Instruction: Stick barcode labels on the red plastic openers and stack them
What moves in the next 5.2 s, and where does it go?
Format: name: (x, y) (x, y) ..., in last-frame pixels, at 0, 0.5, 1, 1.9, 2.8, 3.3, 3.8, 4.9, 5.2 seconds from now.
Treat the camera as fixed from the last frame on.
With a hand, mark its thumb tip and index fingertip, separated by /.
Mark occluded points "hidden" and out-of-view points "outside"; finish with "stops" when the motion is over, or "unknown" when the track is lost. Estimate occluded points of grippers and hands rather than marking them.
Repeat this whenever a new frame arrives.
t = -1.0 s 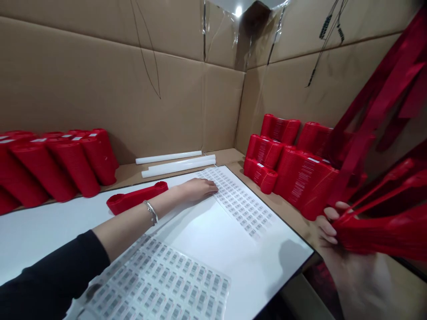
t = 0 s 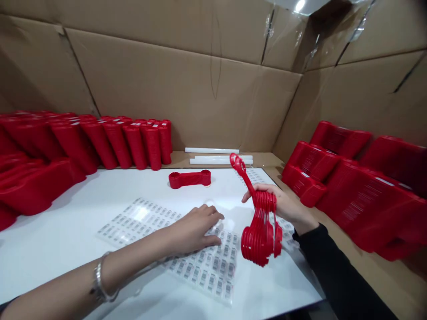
large bunch of red plastic openers: (261, 227) (248, 249) (246, 247) (253, 260) (256, 253) (283, 255) (258, 268) (253, 268) (254, 266)
glossy barcode label sheet: (170, 244) (163, 252) (161, 249) (161, 250) (156, 230) (161, 224) (178, 217) (181, 213) (181, 214)
left hand: (218, 239)/(222, 224) (215, 229)/(218, 222) (222, 222)/(226, 217) (226, 218)/(225, 213) (212, 192)/(216, 190) (217, 241)/(223, 240) (219, 242)/(218, 236) (202, 237)/(207, 231) (196, 236)/(199, 231)
right hand: (253, 199)/(246, 201) (239, 221)/(236, 222) (237, 222)/(229, 220) (238, 229)/(225, 218) (241, 217)/(231, 208) (251, 220)/(243, 223) (241, 240)/(231, 239) (238, 246)/(228, 245) (239, 240)/(231, 241)

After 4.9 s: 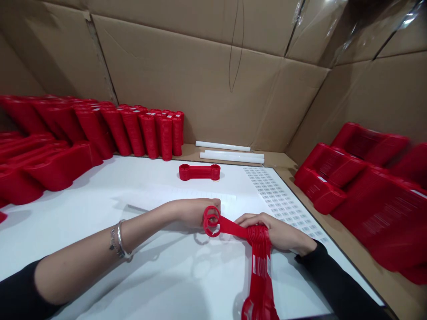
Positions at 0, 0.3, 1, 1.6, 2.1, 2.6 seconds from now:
large bunch of red plastic openers: (260, 267) (261, 265) (264, 261) (270, 257) (271, 255) (273, 254)
glossy barcode label sheet: (190, 203) (191, 204) (196, 206) stops
left hand: (208, 229)/(213, 223) (203, 227)/(206, 223) (200, 224)/(199, 224) (194, 223)/(193, 224) (190, 220)/(188, 222) (185, 218)/(183, 223)
right hand: (246, 243)/(234, 241) (247, 237)/(237, 236) (252, 228)/(243, 228) (256, 225)/(248, 226) (259, 225)/(249, 223) (261, 223)/(252, 221)

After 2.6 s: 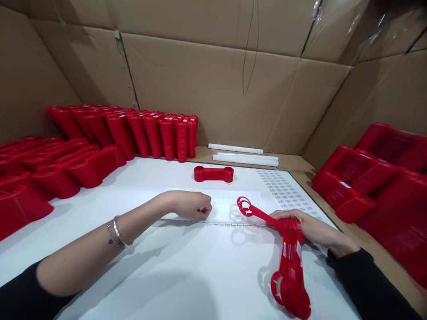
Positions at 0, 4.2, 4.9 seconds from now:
large bunch of red plastic openers: (291, 259) (302, 258) (300, 257)
right hand: (278, 226)/(268, 224) (287, 229)/(279, 223) (285, 227)/(278, 222)

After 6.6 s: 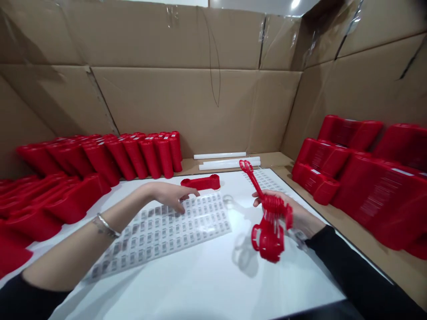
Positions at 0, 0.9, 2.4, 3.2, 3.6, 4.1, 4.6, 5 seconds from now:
large bunch of red plastic openers: (271, 224) (241, 222) (225, 224) stops
glossy barcode label sheet: (167, 231) (164, 221) (168, 214) stops
left hand: (182, 213)/(198, 199) (220, 199)/(219, 202) (230, 191)/(227, 195) (222, 185)/(216, 182) (214, 205)/(212, 208) (212, 202)/(215, 202) (229, 193)/(226, 199) (230, 190)/(228, 197)
right hand: (262, 202)/(255, 198) (257, 216)/(243, 201) (249, 219)/(229, 193) (247, 218)/(229, 196) (249, 217)/(232, 198) (247, 219)/(229, 201) (248, 218)/(230, 199) (250, 221)/(230, 200)

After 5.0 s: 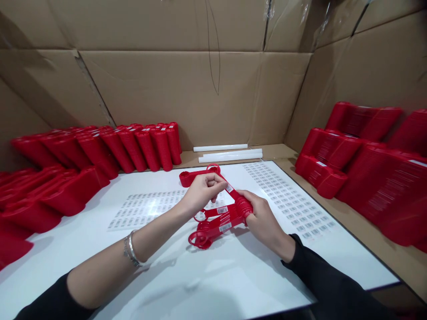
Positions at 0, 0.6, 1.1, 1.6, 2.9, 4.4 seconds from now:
large bunch of red plastic openers: (223, 221) (221, 222) (222, 224) (229, 231) (223, 183) (234, 173)
small stack of red plastic openers: (195, 176) (195, 176) (195, 176) (195, 176) (195, 176) (206, 175)
left hand: (229, 183)/(226, 190) (230, 184)/(227, 191) (230, 188)/(222, 170) (217, 204)/(213, 209) (219, 177)/(219, 178) (203, 180)/(199, 180)
right hand: (249, 215)/(229, 194) (248, 216)/(229, 194) (246, 215)/(228, 193) (246, 222)/(235, 211) (237, 188)/(236, 189) (223, 181)/(220, 183)

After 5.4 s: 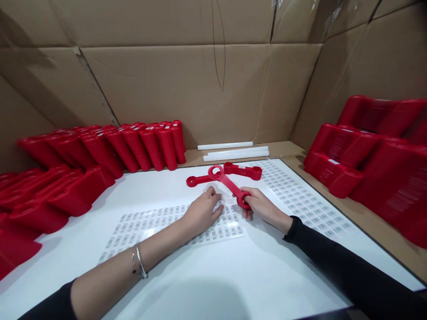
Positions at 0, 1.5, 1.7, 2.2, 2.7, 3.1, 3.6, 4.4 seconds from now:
glossy barcode label sheet: (175, 229) (188, 234) stops
small stack of red plastic openers: (230, 185) (229, 187) (227, 189) (225, 190) (221, 191) (220, 193) (229, 190) (237, 205)
left hand: (222, 205)/(222, 198) (223, 193)/(221, 196) (222, 192)/(221, 196) (223, 192)/(222, 197) (226, 197)/(218, 194) (216, 187)/(207, 178) (207, 192)/(210, 187) (225, 212)/(226, 210)
right hand: (244, 202)/(238, 201) (246, 199)/(235, 200) (244, 201)/(233, 200) (242, 202)/(232, 203) (239, 206)/(229, 208) (238, 207)/(228, 208) (251, 200)/(238, 200) (259, 207)/(241, 204)

